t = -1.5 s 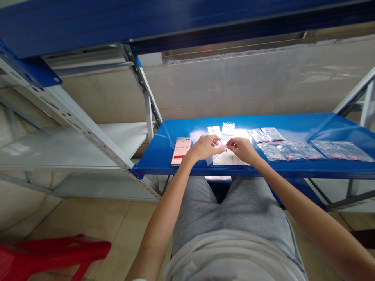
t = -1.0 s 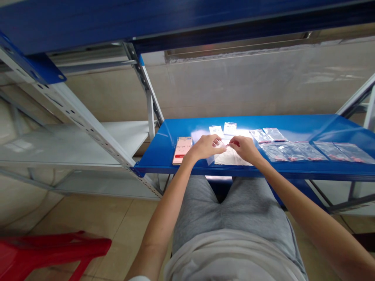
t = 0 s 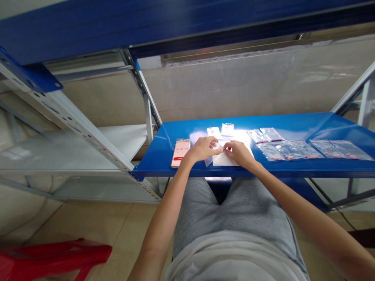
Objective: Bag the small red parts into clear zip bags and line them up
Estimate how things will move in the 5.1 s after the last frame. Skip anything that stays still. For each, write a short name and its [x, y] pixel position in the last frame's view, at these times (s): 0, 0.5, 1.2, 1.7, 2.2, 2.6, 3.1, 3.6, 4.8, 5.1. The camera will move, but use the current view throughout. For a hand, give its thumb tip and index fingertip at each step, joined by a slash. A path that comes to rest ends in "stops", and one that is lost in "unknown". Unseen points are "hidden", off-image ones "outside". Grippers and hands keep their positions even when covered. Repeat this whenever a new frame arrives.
clear zip bag: [212, 155] [213, 153] [213, 154] [218, 150] [224, 147] [218, 146] [226, 145] [227, 147] [227, 145] [228, 150]
small red part: [224, 150] [226, 142] hidden hidden hidden hidden hidden hidden hidden hidden
left hand: [222, 151]/[220, 144] [224, 151]/[221, 144] [222, 147]/[219, 140] [220, 138]/[218, 138] [221, 139]/[218, 140] [222, 135]/[221, 137] [219, 139]/[218, 141] [220, 140]/[219, 142] [226, 139]/[225, 140] [226, 139]/[225, 141]
right hand: [226, 149]/[224, 150] [228, 142]/[225, 143] [218, 151]/[222, 151] [226, 144]/[229, 146] [233, 138]/[230, 136] [226, 145]/[227, 148] [231, 137]/[231, 141] [231, 137]/[230, 139] [231, 137]/[230, 140] [229, 140]/[229, 140]

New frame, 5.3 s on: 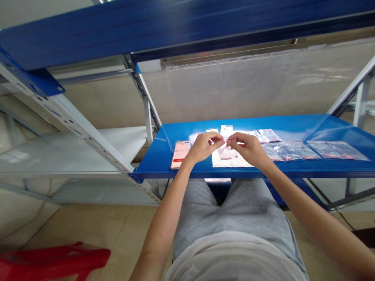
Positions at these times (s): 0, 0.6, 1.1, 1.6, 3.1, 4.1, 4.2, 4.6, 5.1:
clear zip bag: [226, 151] [225, 152] [249, 153] [280, 126] [285, 133] stops
clear zip bag: [227, 130] [227, 130] [227, 130] [227, 130] [233, 134] [225, 147] [225, 147] [215, 153] [211, 152]
left hand: [225, 142]/[224, 145] [224, 142]/[225, 145] [241, 143]/[239, 146] [276, 124]/[272, 120] [226, 135]/[229, 137] [230, 147]/[225, 132] [230, 146]/[225, 132] [227, 152]/[219, 142] [222, 150]/[217, 139]
right hand: [228, 142]/[227, 144] [228, 143]/[227, 148] [257, 141]/[253, 145] [286, 129]/[289, 125] [242, 131]/[240, 132] [226, 139]/[229, 145] [227, 139]/[228, 143] unknown

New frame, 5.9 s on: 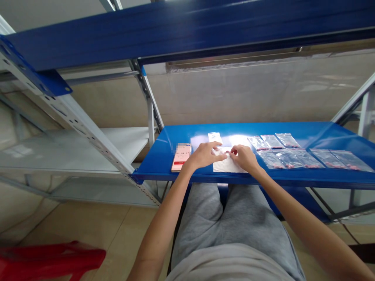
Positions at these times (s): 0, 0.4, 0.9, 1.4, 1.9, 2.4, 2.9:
small red part: [231, 153] [230, 153] [223, 150] hidden hidden hidden hidden
small red part: hidden hidden hidden hidden hidden [229, 159] [229, 151]
right hand: [231, 153]/[231, 155] [231, 152]/[231, 154] [226, 149]/[224, 152] [231, 152]/[230, 153] [226, 149]/[227, 152] [229, 163]/[229, 161] [230, 151]/[230, 154]

